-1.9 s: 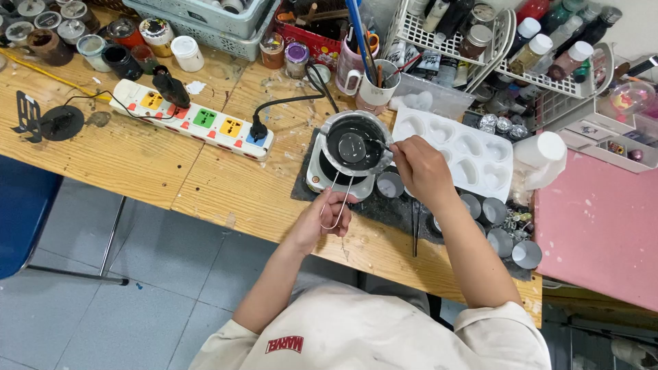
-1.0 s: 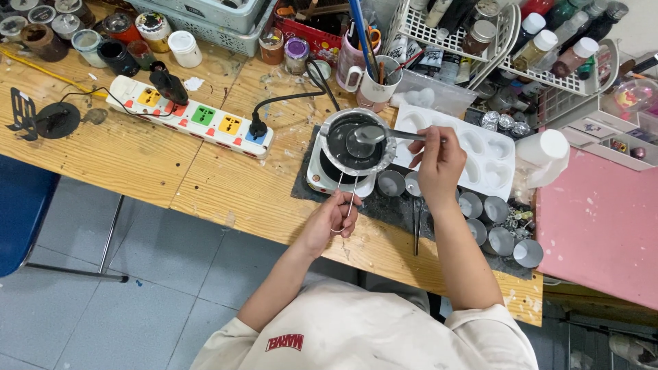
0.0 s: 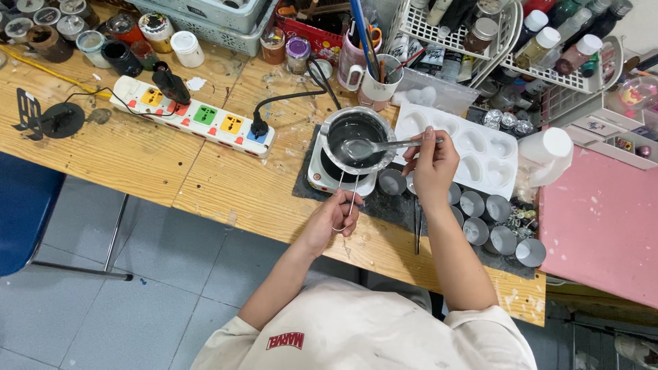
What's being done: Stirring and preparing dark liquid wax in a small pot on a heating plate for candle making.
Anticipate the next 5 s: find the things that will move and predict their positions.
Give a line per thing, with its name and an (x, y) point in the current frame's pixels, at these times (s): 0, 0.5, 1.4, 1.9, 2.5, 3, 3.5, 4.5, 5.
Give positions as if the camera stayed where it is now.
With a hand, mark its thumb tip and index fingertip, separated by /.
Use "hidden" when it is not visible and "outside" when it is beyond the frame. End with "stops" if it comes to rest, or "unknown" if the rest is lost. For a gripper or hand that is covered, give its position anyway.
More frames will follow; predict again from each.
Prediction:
metal spoon: (387, 145) (374, 142) (379, 135) (385, 141) (396, 134) (390, 148) (382, 147) (388, 140) (378, 144)
right hand: (429, 131)/(416, 140) (389, 150)/(388, 150) (386, 134)/(386, 138) (409, 135)/(403, 141) (407, 140)/(406, 141) (411, 128)/(404, 142) (427, 123)/(412, 136) (400, 148)/(402, 150) (392, 145)/(392, 149)

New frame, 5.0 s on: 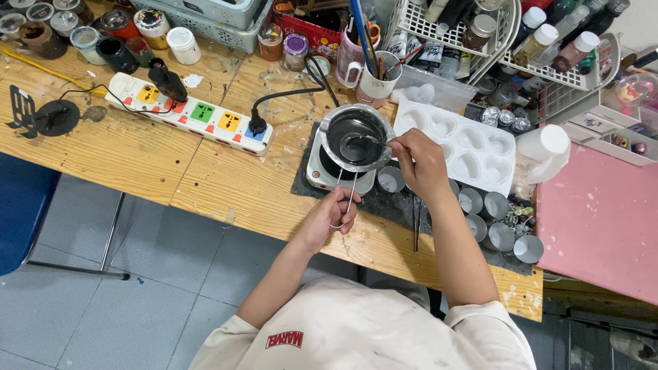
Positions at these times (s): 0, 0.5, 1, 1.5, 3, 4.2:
right hand: (391, 142)/(392, 145) (418, 122)/(408, 134) (401, 133)/(398, 139) (421, 121)/(408, 135) (417, 124)/(406, 139) (385, 140)/(386, 141)

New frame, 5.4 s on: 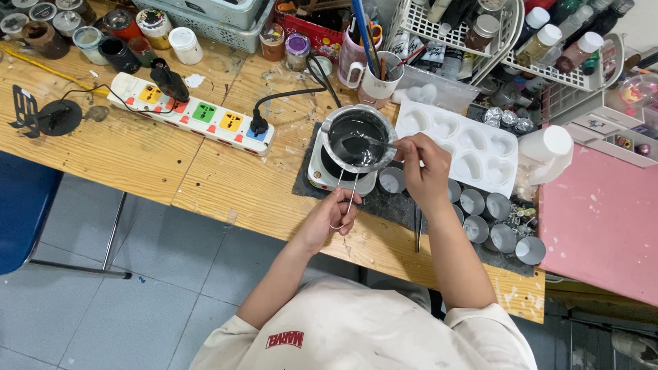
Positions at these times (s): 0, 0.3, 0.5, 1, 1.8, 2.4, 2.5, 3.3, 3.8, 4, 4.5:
metal spoon: (382, 143) (378, 152) (368, 155) (394, 141) (384, 157) (398, 133) (403, 132) (391, 144) (389, 141) (396, 131) (396, 141)
right hand: (406, 140)/(398, 144) (382, 150)/(384, 150) (373, 159)/(376, 156) (407, 151)/(407, 152) (404, 148)/(395, 155) (436, 137)/(424, 139) (434, 141)/(423, 141) (412, 122)/(405, 138) (434, 116)/(417, 130) (449, 115)/(430, 125) (417, 147)/(413, 150)

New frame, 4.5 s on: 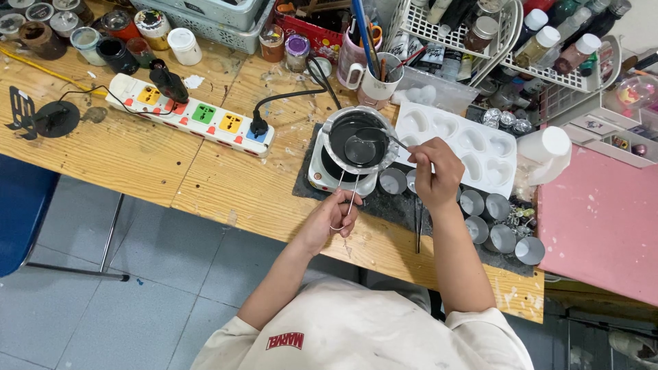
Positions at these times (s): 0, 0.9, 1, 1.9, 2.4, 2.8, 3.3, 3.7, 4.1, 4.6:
metal spoon: (397, 142) (403, 166) (410, 167) (404, 173) (408, 171) (402, 169) (383, 167) (374, 163) (363, 153) (363, 152)
black tweezers: (417, 225) (417, 225) (417, 225) (417, 225) (417, 225) (417, 225) (417, 225) (417, 225) (425, 225) (429, 242)
left hand: (338, 190)/(358, 205) (347, 194)/(355, 206) (346, 193)/(354, 206) (345, 194)/(357, 204) (343, 199)/(358, 200) (338, 203)/(352, 204) (360, 210)/(362, 196) (374, 196)/(383, 196) (357, 183)/(361, 187) (354, 180)/(356, 183)
right hand: (418, 147)/(414, 151) (418, 195)/(418, 186) (427, 199)/(427, 190) (428, 196)/(426, 186) (433, 197)/(433, 186) (428, 197)/(428, 187) (388, 205)/(394, 197) (367, 226)/(378, 210) (412, 239)/(431, 232) (431, 254)/(435, 248)

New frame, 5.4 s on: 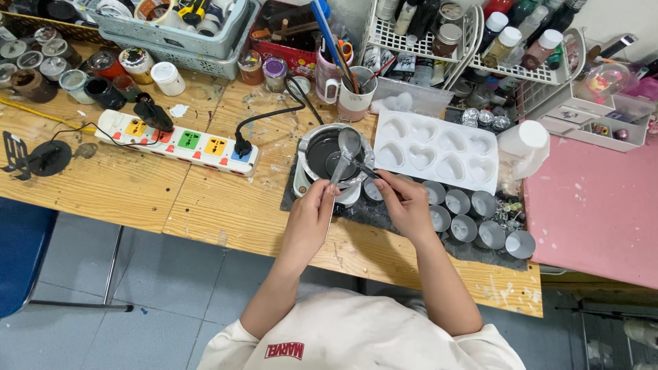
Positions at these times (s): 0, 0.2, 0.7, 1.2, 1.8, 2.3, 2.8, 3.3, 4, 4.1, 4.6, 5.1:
metal spoon: (340, 164) (341, 164) (342, 164) (341, 164) (343, 159) (345, 154) (340, 156) (341, 155) (342, 153) (340, 153) (338, 151) (331, 146)
black tweezers: (367, 170) (363, 170) (363, 170) (361, 173) (362, 174) (373, 157) (358, 163) (357, 167) (370, 159) (367, 161) (354, 171) (370, 159)
left hand: (333, 188)/(335, 193) (333, 188)/(336, 193) (334, 186)/(337, 193) (334, 183)/(337, 192) (336, 178)/(340, 186) (338, 175)/(339, 181) (333, 174)/(335, 180) (335, 172)/(336, 179) (334, 173)/(342, 183) (332, 172)/(341, 183) (331, 168)/(341, 180) (325, 166)/(330, 173)
right hand: (377, 183)/(378, 171) (375, 184)/(375, 172) (374, 184)/(372, 171) (371, 187)/(372, 174) (370, 188)/(370, 174) (378, 168)/(379, 154) (369, 176)/(367, 163) (369, 179)/(367, 168) (378, 170)/(377, 158) (376, 173)/(375, 161) (363, 182)/(362, 170) (375, 171)/(376, 156)

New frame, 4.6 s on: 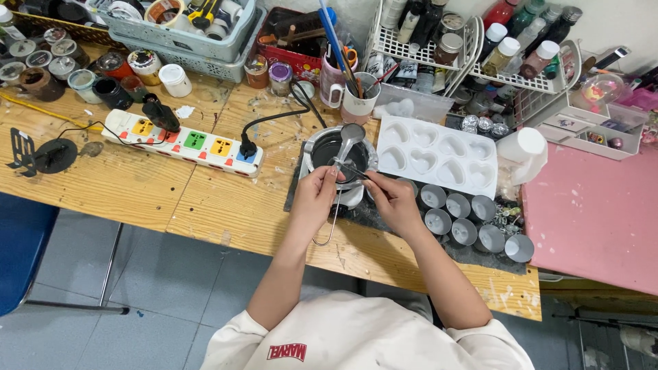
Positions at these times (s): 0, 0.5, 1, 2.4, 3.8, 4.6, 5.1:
metal spoon: (342, 153) (336, 148) (346, 154) (336, 162) (331, 163) (335, 161) (341, 167)
black tweezers: (358, 173) (374, 161) (379, 170) (373, 167) (372, 168) (395, 173) (427, 229)
left hand: (335, 169)/(344, 181) (330, 167)/(335, 174) (337, 174)/(336, 173) (326, 181)/(331, 183) (322, 182)/(327, 183) (325, 185)/(322, 180) (329, 189)/(327, 177)
right hand: (367, 184)/(365, 172) (378, 173)/(380, 158) (381, 178)/(383, 166) (376, 179)/(379, 162) (377, 180)/(377, 161) (402, 186)/(402, 176) (429, 249)/(431, 235)

